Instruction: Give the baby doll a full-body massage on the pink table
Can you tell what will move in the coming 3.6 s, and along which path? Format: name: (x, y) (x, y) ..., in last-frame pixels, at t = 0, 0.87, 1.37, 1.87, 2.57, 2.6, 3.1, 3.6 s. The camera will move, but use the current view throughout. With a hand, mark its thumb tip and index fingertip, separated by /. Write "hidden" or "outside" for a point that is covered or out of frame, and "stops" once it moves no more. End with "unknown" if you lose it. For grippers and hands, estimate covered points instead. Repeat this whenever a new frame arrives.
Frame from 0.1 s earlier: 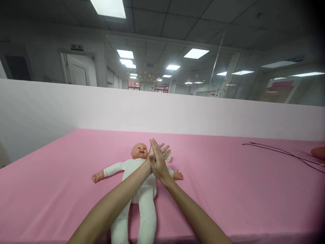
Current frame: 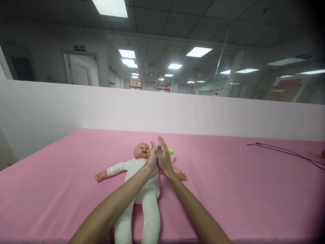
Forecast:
right hand: (155, 147)/(156, 137) (137, 139)/(141, 126) (136, 139)/(138, 125) (147, 143)/(142, 148) (144, 145)/(143, 148) stops

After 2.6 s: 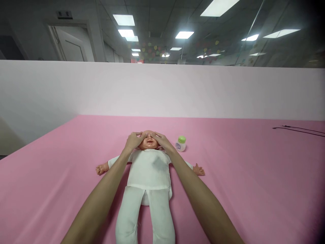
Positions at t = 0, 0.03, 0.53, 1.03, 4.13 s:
left hand: (148, 133)/(145, 135) (148, 133)/(145, 135) (148, 133)/(144, 137) (146, 132)/(144, 139) (106, 171)/(106, 167)
right hand: (150, 133)/(149, 135) (151, 132)/(149, 135) (150, 133)/(149, 135) (151, 132)/(149, 136) (186, 175)/(192, 174)

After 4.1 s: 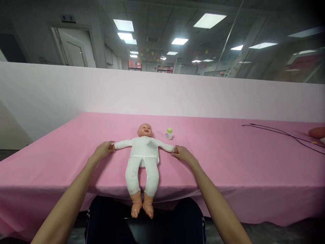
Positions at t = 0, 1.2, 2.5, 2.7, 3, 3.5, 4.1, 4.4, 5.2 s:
left hand: (116, 150)/(115, 148) (129, 138)/(130, 137) (132, 144)/(138, 143) (131, 142)/(134, 139) (127, 138)/(128, 139) (132, 142)/(135, 139) (133, 144)/(139, 142) (131, 142)/(134, 138) (131, 141)/(133, 139)
right hand: (170, 152)/(175, 152) (162, 138)/(161, 136) (159, 148)/(152, 146) (161, 145)/(158, 141) (162, 142)/(161, 141) (160, 146)/(156, 142) (159, 149)/(152, 144) (160, 145)/(156, 141) (160, 144)/(158, 141)

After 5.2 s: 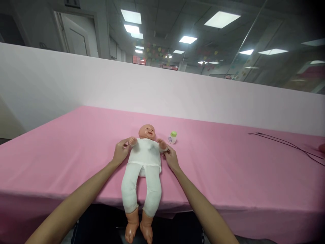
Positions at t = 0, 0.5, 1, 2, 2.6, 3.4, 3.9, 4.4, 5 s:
left hand: (130, 143)/(133, 140) (132, 147)/(138, 146) (126, 138)/(125, 138) unknown
right hand: (163, 150)/(160, 146) (162, 155)/(155, 150) (165, 146)/(165, 150) (179, 143)/(181, 142) (180, 144)/(180, 141) (170, 138)/(170, 131) unknown

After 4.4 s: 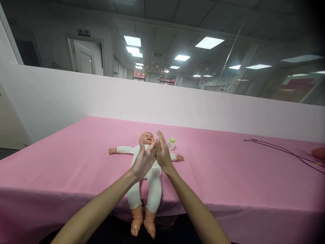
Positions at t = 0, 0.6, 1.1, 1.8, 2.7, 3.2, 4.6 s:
left hand: (140, 138)/(160, 137) (131, 151)/(127, 145) (133, 153)/(131, 148) (119, 148)/(113, 143) (135, 139)/(133, 145) unknown
right hand: (154, 143)/(154, 132) (160, 154)/(164, 151) (161, 155)/(162, 154) (171, 153)/(180, 151) (157, 144)/(159, 149) (162, 153)/(162, 152) (160, 149)/(161, 152)

